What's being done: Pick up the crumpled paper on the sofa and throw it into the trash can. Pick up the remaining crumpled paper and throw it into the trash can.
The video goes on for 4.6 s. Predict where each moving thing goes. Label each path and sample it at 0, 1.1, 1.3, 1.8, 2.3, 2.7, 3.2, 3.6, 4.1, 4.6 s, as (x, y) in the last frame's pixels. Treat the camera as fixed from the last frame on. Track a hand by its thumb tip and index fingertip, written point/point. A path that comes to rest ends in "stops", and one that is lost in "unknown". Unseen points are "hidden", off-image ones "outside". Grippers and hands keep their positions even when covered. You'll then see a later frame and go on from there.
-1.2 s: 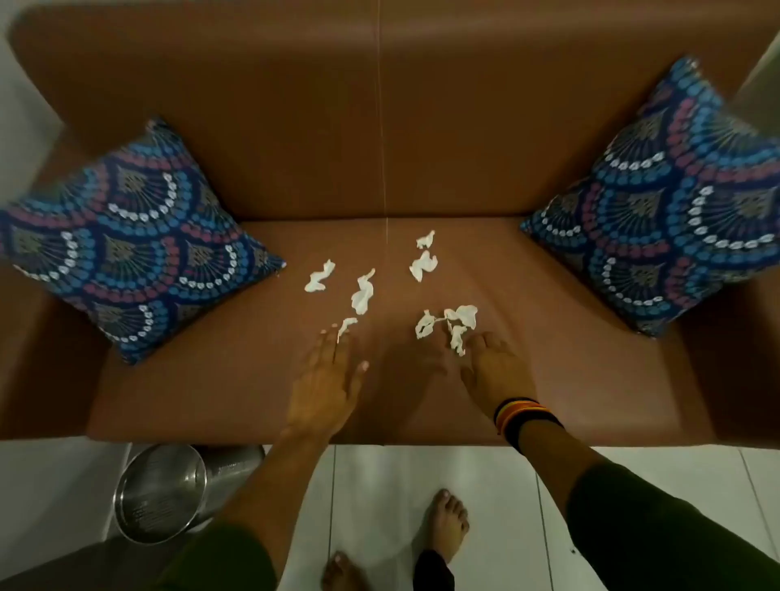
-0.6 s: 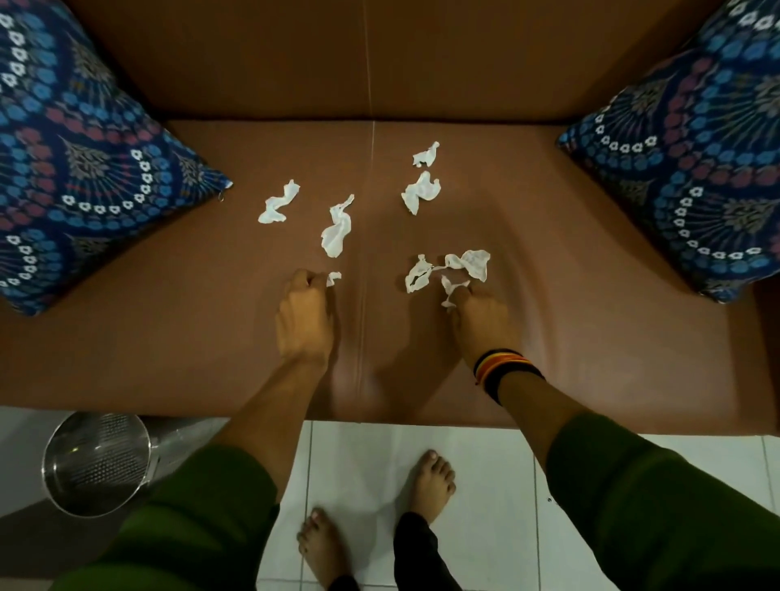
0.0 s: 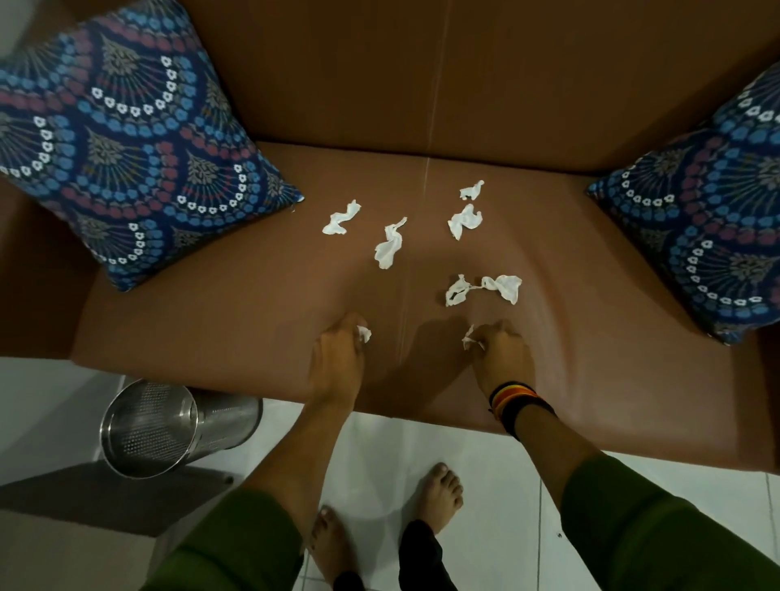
small crumpled white paper: (363, 334) (352, 350) (214, 411) (131, 444) hidden hidden hidden hidden hidden hidden
twisted crumpled white paper: (485, 288) (428, 333) (302, 369) (145, 422) hidden hidden hidden hidden hidden hidden
crumpled white paper wad: (464, 221) (464, 221) (464, 221) (464, 221) (464, 221) (464, 221) (464, 221) (453, 253) (463, 215) (312, 294)
zigzag crumpled white paper: (341, 218) (341, 218) (341, 218) (341, 218) (341, 218) (341, 218) (341, 218) (341, 218) (352, 226) (249, 306)
small crumpled white paper: (472, 191) (472, 191) (472, 191) (472, 191) (472, 191) (472, 191) (472, 191) (472, 191) (470, 194) (313, 266)
left hand: (358, 328)/(361, 329) (337, 355)/(346, 353) (207, 420)/(219, 419) (119, 447)/(133, 440) (135, 427)/(119, 396) (250, 334)/(232, 295) (395, 258)/(395, 222) (398, 256)/(398, 250) (343, 232)/(341, 231) (224, 328)/(235, 307)
right hand: (473, 342)/(473, 339) (427, 338)/(421, 324) (307, 373)/(304, 366) (155, 421)/(154, 422) (153, 418)/(146, 383) (292, 313)/(313, 267) (468, 240)/(470, 213) (467, 250)/(459, 250) (473, 211)/(470, 211) (318, 287)/(315, 294)

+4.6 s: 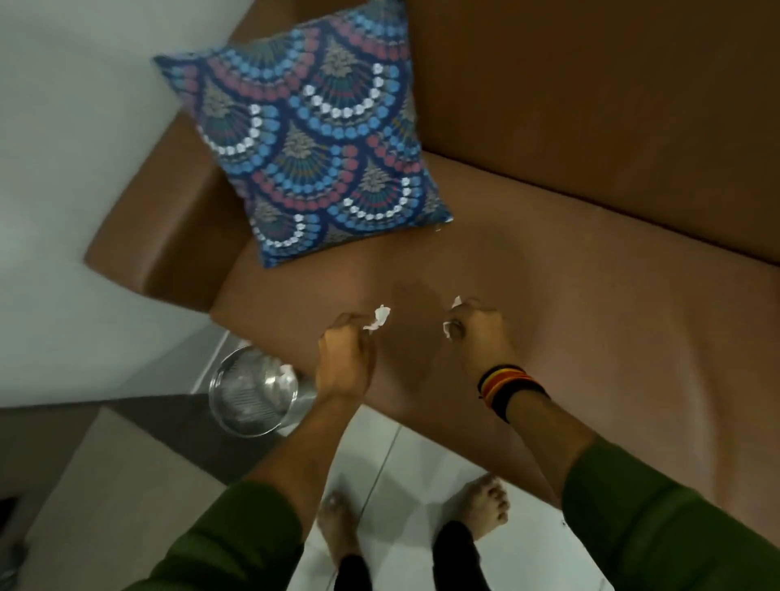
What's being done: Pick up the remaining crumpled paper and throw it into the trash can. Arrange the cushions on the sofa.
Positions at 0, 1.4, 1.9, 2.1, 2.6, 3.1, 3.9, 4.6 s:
blue patterned cushion: (314, 140) (314, 140) (315, 140) (320, 145) (386, 145) (464, 163) (414, 153) (414, 153)
left hand: (357, 339)/(371, 321) (255, 334)/(231, 293) (256, 186)/(246, 180) (252, 156)/(239, 166) (281, 105)/(291, 149) (374, 109)/(359, 134) outside outside
right hand: (457, 326)/(451, 330) (299, 348)/(298, 293) (376, 150)/(411, 143) (373, 115)/(416, 129) (415, 101)/(455, 117) (510, 146)/(529, 156) outside outside

